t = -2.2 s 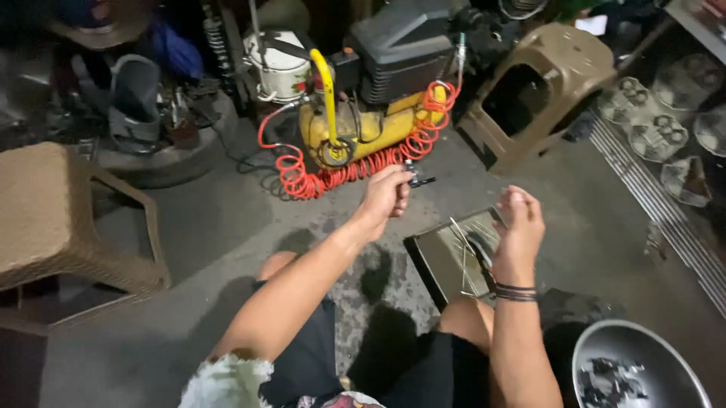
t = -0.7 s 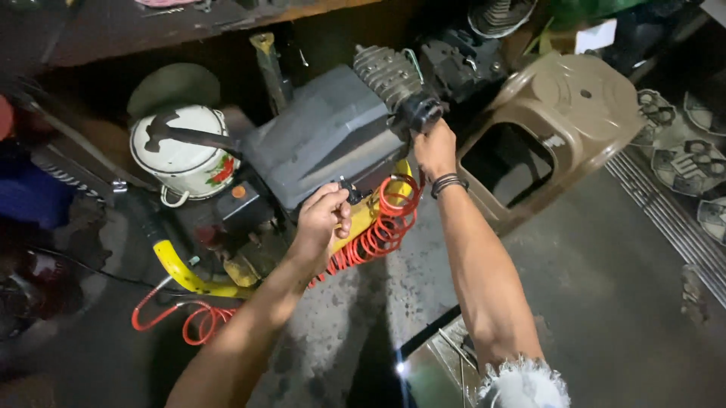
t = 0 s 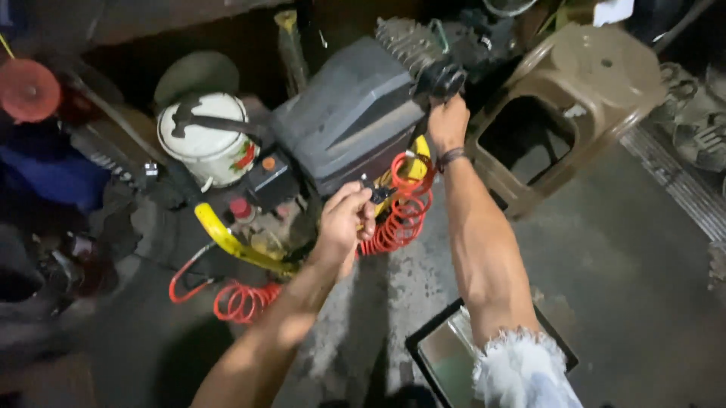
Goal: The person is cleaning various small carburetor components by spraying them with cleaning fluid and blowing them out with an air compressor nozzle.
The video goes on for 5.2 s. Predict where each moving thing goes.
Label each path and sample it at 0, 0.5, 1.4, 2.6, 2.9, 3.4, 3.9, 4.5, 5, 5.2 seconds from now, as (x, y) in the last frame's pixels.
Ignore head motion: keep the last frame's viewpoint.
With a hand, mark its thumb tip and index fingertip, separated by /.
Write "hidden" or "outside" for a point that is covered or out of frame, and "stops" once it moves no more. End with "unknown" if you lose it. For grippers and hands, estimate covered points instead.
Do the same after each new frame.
small black fuel injector part: (375, 194) (335, 162) (355, 170) outside outside outside outside outside outside outside
green air blow gun: (441, 43) (461, 88) (498, 134) outside outside outside outside outside outside outside
red coiled air hose: (386, 236) (380, 269) (362, 261) (354, 293) (396, 308) outside outside outside outside outside
left hand: (365, 192)/(366, 189) (323, 161)/(318, 161) (342, 168)/(340, 169) outside outside outside outside outside outside outside
right hand: (442, 104)/(435, 92) (446, 142)/(459, 125) (480, 182)/(488, 171) outside outside outside outside outside outside outside

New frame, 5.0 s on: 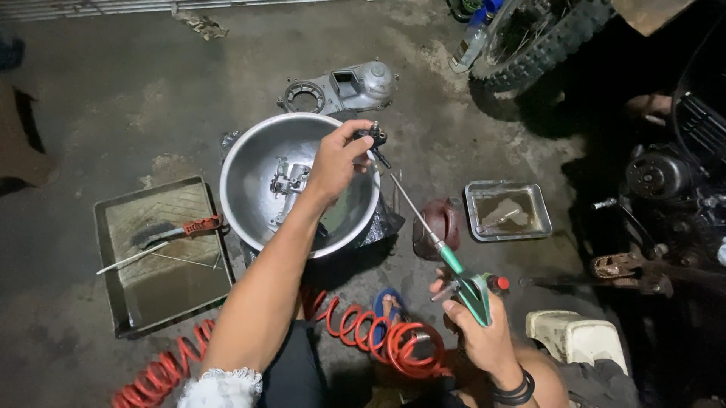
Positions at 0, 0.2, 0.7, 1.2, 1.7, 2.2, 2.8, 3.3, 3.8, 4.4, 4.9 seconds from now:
small black fuel injector part: (374, 138) (377, 141) (377, 141) (376, 140) (374, 141) (376, 140) (374, 140) (377, 139) (395, 149) (303, 126) (226, 109)
green air blow gun: (466, 287) (465, 287) (464, 287) (464, 288) (466, 289) (462, 289) (459, 291) (460, 291) (450, 282) (404, 237) (352, 199)
red coiled air hose: (340, 320) (341, 314) (339, 316) (338, 316) (337, 317) (338, 317) (337, 317) (338, 316) (337, 312) (306, 315) (155, 372)
left hand: (367, 142)/(375, 127) (370, 143)/(378, 129) (368, 146)/(377, 130) (372, 148)/(377, 129) (370, 148)/(374, 129) (372, 147)/(377, 128) (370, 146)/(373, 126) (385, 158)/(378, 126) (377, 161)/(377, 141) (301, 148)/(297, 122) (221, 122)/(217, 103)
right hand: (452, 308)/(437, 286) (451, 307)/(437, 283) (449, 309)/(435, 284) (450, 309)/(435, 289) (451, 311)/(436, 286) (447, 311)/(435, 291) (444, 313)/(433, 292) (444, 312)/(435, 291) (434, 302)/(425, 281) (387, 258)/(379, 247) (343, 227)/(330, 206)

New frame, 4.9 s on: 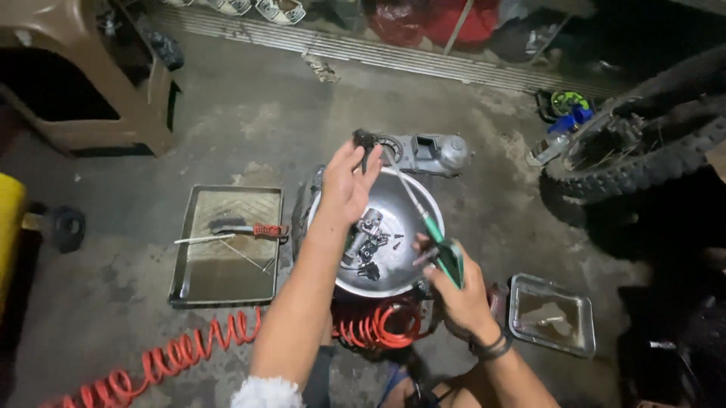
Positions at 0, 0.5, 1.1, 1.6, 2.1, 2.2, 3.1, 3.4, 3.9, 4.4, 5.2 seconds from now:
small black fuel injector part: (364, 144) (367, 157) hidden hidden (362, 184) (363, 179) (346, 166) (365, 174) (350, 167) stops
green air blow gun: (445, 252) (431, 253) (454, 222) (450, 228) (451, 236) (448, 240) (454, 260) (459, 259) (454, 267) (447, 276) (453, 280)
red coiled air hose: (238, 329) (229, 333) (202, 348) (335, 320) (329, 320) (329, 321) (226, 315) (226, 315) (230, 315) (230, 311) (229, 309)
left hand: (358, 153)/(358, 137) (359, 166)/(351, 146) (367, 187)/(378, 183) (347, 215)/(354, 216) (358, 184)/(363, 172) (354, 175)/(364, 167) (366, 172)/(363, 161) (379, 190)/(374, 166) (365, 170)/(354, 154) (371, 181)/(352, 139) (370, 185)/(357, 138)
right hand: (428, 273)/(423, 251) (415, 272)/(418, 253) (434, 230)/(433, 213) (430, 239)/(430, 220) (434, 249)/(430, 235) (430, 254)/(428, 242) (435, 277)/(434, 253) (438, 273)/(436, 255) (436, 282)/(434, 263) (433, 292)/(430, 267) (439, 297)/(431, 273)

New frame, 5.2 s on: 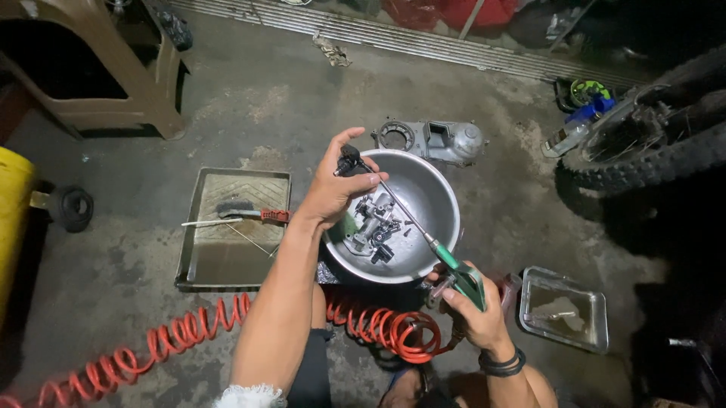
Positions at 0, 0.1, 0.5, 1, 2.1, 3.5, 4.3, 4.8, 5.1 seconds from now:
green air blow gun: (462, 278) (462, 278) (463, 276) (464, 276) (464, 277) (441, 272) stops
left hand: (374, 180)/(360, 130) (374, 180)/(362, 136) (375, 180)/(366, 150) (374, 179)/(366, 152) (373, 180)/(365, 154) (379, 187)/(364, 159) (371, 184)/(354, 157) stops
right hand: (448, 295)/(439, 270) (447, 294)/(439, 269) (451, 295)/(440, 272) (449, 294)/(439, 273) (450, 294)/(441, 285) (429, 292)/(421, 264) (428, 292)/(421, 276) stops

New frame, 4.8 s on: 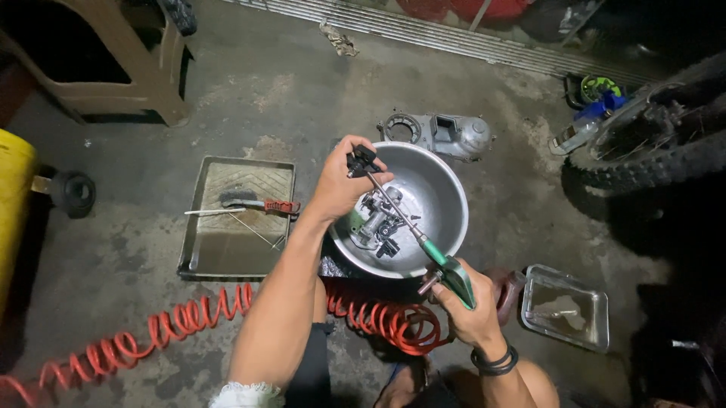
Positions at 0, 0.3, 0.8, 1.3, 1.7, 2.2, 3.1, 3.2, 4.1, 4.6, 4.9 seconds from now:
small black fuel injector part: (362, 161) (364, 162) (370, 165) (373, 167) (360, 161) (365, 161) (445, 244) (445, 247) (450, 256) (453, 265) (454, 264)
green air blow gun: (450, 272) (450, 273) (453, 273) (461, 279) (472, 283) (471, 277) (500, 245) (499, 246) (499, 263) (503, 266) (507, 267)
red coiled air hose: (233, 303) (232, 303) (232, 305) (229, 303) (228, 304) (227, 304) (217, 322) (218, 322) (220, 319) stops
left hand: (387, 180)/(371, 152) (390, 182)/(374, 153) (381, 179)/(371, 149) (356, 163)/(375, 153) (351, 155)/(362, 146) (354, 158)/(361, 148) (433, 270)/(429, 254) (436, 274)/(428, 259) (445, 264)/(450, 245) (451, 281)/(458, 249) (453, 289)/(459, 254)
right hand: (438, 291)/(431, 273) (436, 289)/(430, 273) (440, 291)/(436, 271) (447, 298)/(439, 277) (456, 301)/(449, 280) (457, 294)/(449, 280) (460, 257)/(491, 231) (457, 261)/(493, 229) (461, 273)/(492, 243) (460, 278)/(496, 246) (464, 275)/(503, 244)

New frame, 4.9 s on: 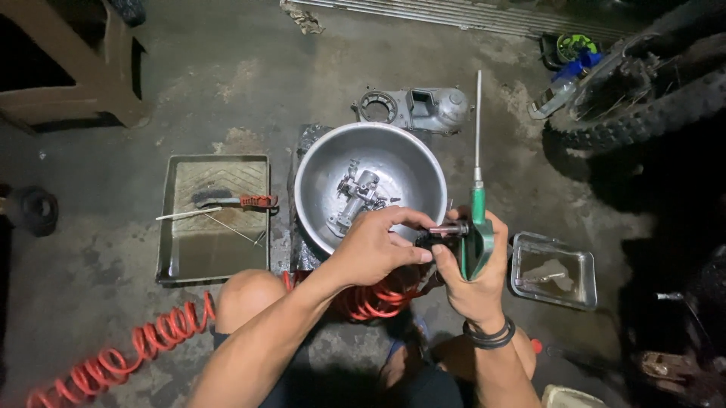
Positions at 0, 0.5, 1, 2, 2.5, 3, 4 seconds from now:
small black fuel injector part: (427, 238) (422, 230) (404, 213) (468, 211) (464, 255) (451, 261) (340, 152)
green air blow gun: (478, 233) (484, 224) (483, 221) (476, 270) (462, 293) (431, 314) (429, 300)
red coiled air hose: (191, 320) (190, 321) (187, 322) (361, 307) (321, 285) (311, 291) (149, 333)
left hand: (428, 262)/(431, 227) (419, 248)/(421, 211) (408, 230)/(399, 197) (466, 224)/(464, 200) (465, 261)/(463, 247) (452, 267)/(452, 255) (341, 161)/(338, 136)
right hand: (437, 248)/(472, 211) (439, 236)/(471, 204) (453, 232)/(473, 213) (489, 266)/(490, 267) (475, 291)/(476, 292) (442, 327)/(453, 321) (353, 159)/(346, 149)

